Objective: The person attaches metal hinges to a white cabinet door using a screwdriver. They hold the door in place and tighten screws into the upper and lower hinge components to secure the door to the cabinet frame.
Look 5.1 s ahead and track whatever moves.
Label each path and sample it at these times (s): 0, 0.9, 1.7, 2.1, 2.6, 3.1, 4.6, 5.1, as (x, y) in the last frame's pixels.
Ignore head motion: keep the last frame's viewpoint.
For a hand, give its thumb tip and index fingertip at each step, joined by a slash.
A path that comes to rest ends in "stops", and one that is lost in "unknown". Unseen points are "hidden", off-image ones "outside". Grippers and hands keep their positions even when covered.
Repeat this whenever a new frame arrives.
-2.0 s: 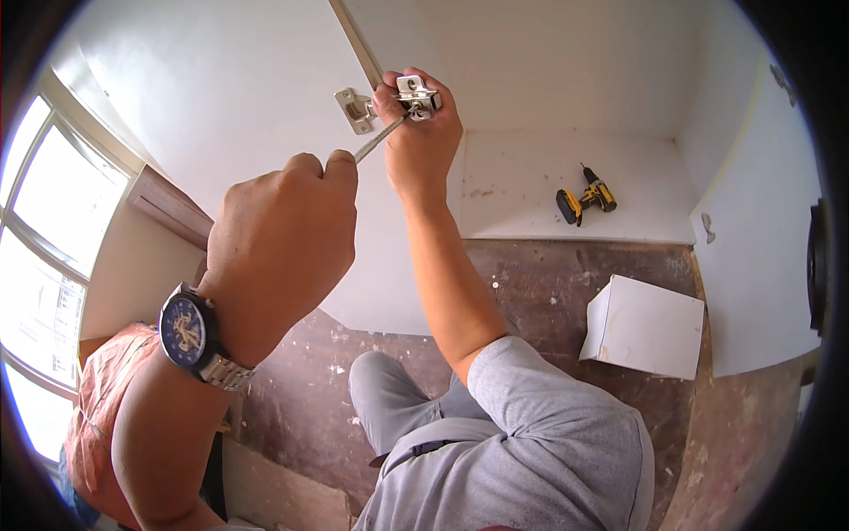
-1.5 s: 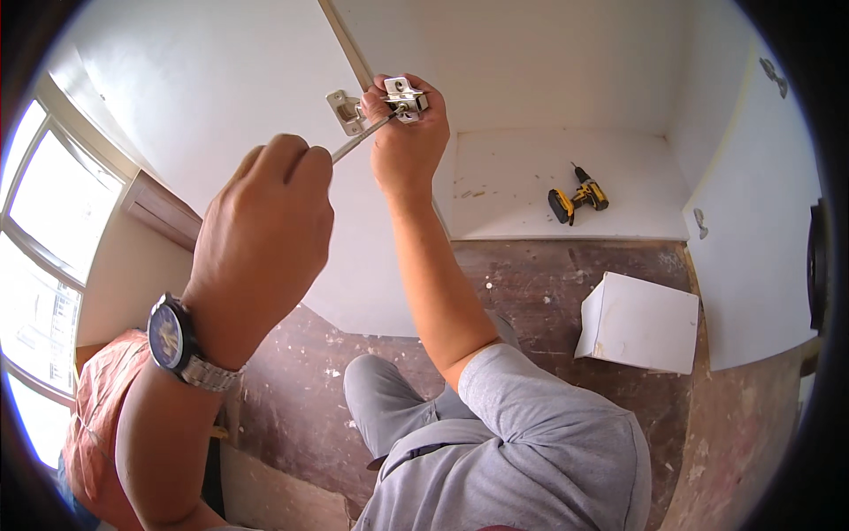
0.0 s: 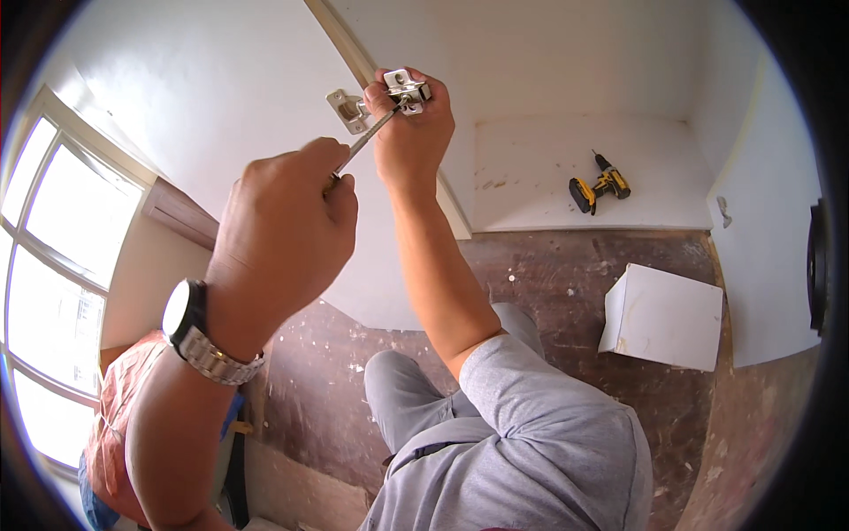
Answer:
screwdriver with black and yellow handle: (348, 157) (348, 148) (344, 153) (364, 144) (368, 132) (344, 162) (353, 161) (351, 154)
white cabinet door with metal hinges: (239, 113) (236, 103) (238, 109) (244, 107) (249, 116) (242, 109) (249, 118) (260, 129)
left hand: (333, 178)/(333, 174) (331, 168)/(334, 173) (332, 183)/(340, 155) (353, 166)/(369, 162) (324, 190)/(348, 141) (335, 171)/(354, 163) (343, 186)/(342, 204) (343, 179)/(364, 172)

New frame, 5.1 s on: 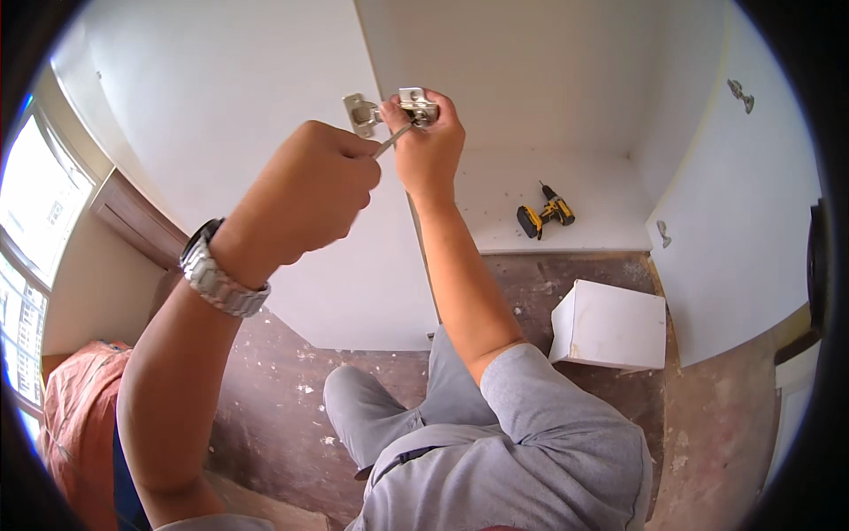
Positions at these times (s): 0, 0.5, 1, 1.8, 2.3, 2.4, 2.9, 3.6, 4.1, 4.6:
screwdriver with black and yellow handle: (377, 154) (298, 260) (343, 372) (404, 367) (412, 353) (412, 349) (408, 349) (405, 349) stops
white cabinet door with metal hinges: (252, 126) (264, 133) (275, 141) (269, 147) (286, 183) (300, 213) (308, 241) (314, 237) stops
left hand: (372, 174)/(380, 173) (293, 277)/(306, 253) (338, 380)/(350, 371) (405, 375)/(405, 377) (413, 361)/(414, 360) (412, 358)/(414, 359) (409, 359)/(413, 359) (406, 355)/(410, 359) (392, 349)/(402, 356) (392, 348)/(401, 356)
right hand: (388, 106)/(409, 98) (410, 106)/(421, 96) (451, 131)/(425, 127) (371, 176)/(403, 159) (375, 171)/(408, 156) (374, 169)/(410, 153) (362, 177)/(400, 162) stops

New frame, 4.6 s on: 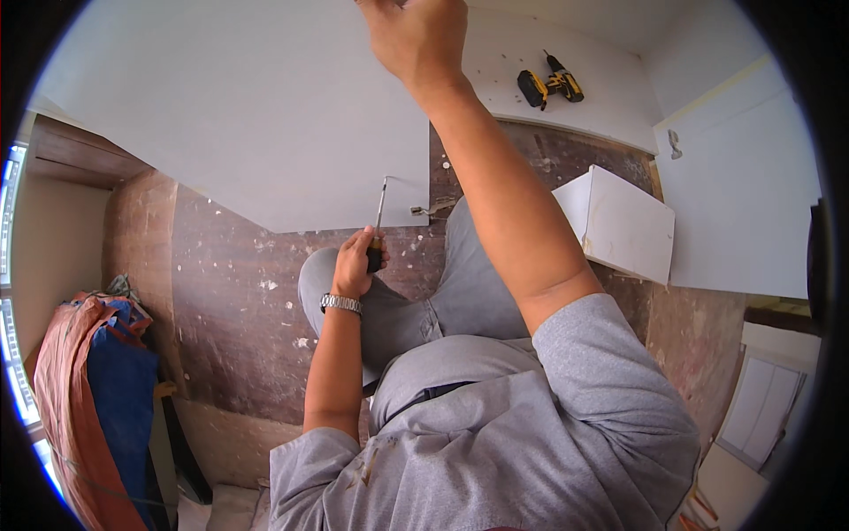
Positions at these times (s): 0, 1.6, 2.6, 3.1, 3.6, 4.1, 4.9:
screwdriver with black and yellow handle: (378, 226) (412, 258) (415, 256) (407, 261) (402, 264) stops
white cabinet door with metal hinges: (265, 86) (274, 101) (277, 91) (247, 54) (226, 33) (249, 33) (249, 36)
left hand: (369, 227)/(381, 236) (409, 269)/(405, 266) (410, 266)/(406, 263) (405, 271)/(401, 261) stops
right hand: outside outside outside outside outside outside (328, 2)/outside

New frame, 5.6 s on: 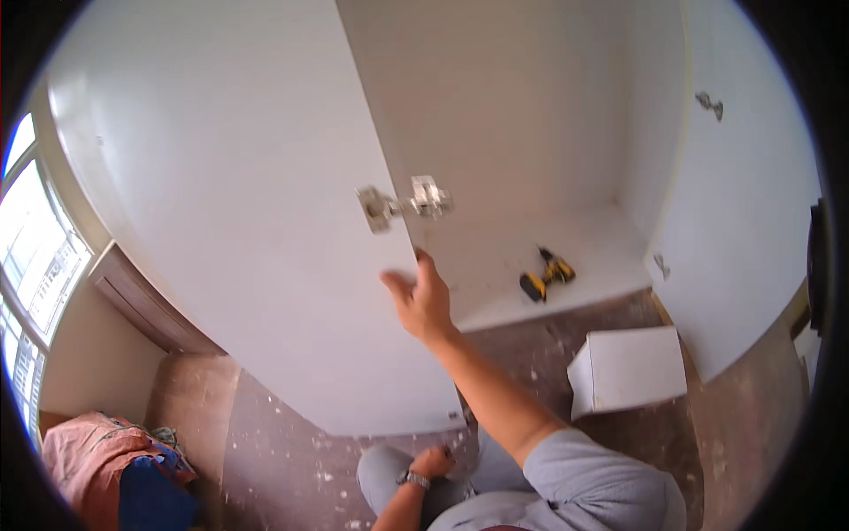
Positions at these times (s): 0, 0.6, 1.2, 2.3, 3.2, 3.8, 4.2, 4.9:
screwdriver with black and yellow handle: (448, 451) hidden hidden (454, 438) (456, 453) (441, 495) (463, 475) (483, 440)
white cabinet door with metal hinges: (252, 206) (242, 136) (250, 143) (314, 297) (360, 365) (362, 373) (412, 358) (412, 358)
left hand: (454, 457)/(447, 456) (452, 422)/(448, 424) (449, 423)/(446, 426) (452, 451)/(445, 447) (450, 464)/(450, 461) (443, 497)/(439, 499) (460, 485)/(459, 482) (480, 454)/(482, 453)
right hand: (384, 276)/(410, 250) (383, 270)/(409, 247) (385, 268)/(414, 249) (386, 266)/(415, 244) (382, 265)/(400, 245) (383, 265)/(394, 245) (473, 344)/(481, 335) (473, 404)/(484, 380)

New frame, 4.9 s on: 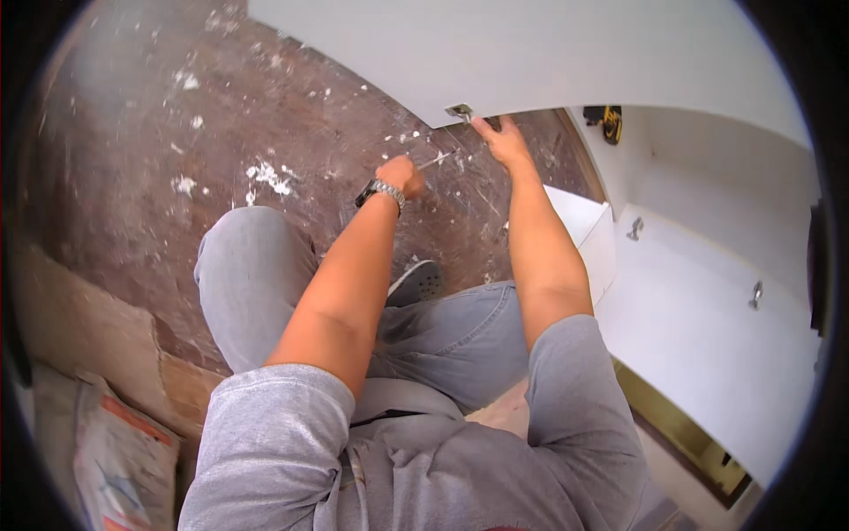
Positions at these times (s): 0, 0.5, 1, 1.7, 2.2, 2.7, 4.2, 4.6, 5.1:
screwdriver with black and yellow handle: (426, 165) (436, 151) (447, 149) (448, 149) (451, 147) (449, 149) (436, 154) stops
left hand: (411, 180)/(407, 176) (427, 161)/(420, 162) (434, 168)/(428, 163) (437, 167)/(429, 162) (444, 167)/(434, 160) (441, 167)/(432, 161) (437, 164)/(427, 160) (435, 160)/(426, 171) (430, 160)/(420, 165)
right hand: (471, 123)/(495, 112) (482, 118)/(482, 121) (486, 121)/(487, 127) (487, 121)/(489, 127) (492, 121)/(491, 130) (488, 121)/(488, 129) (470, 143)/(477, 131) stops

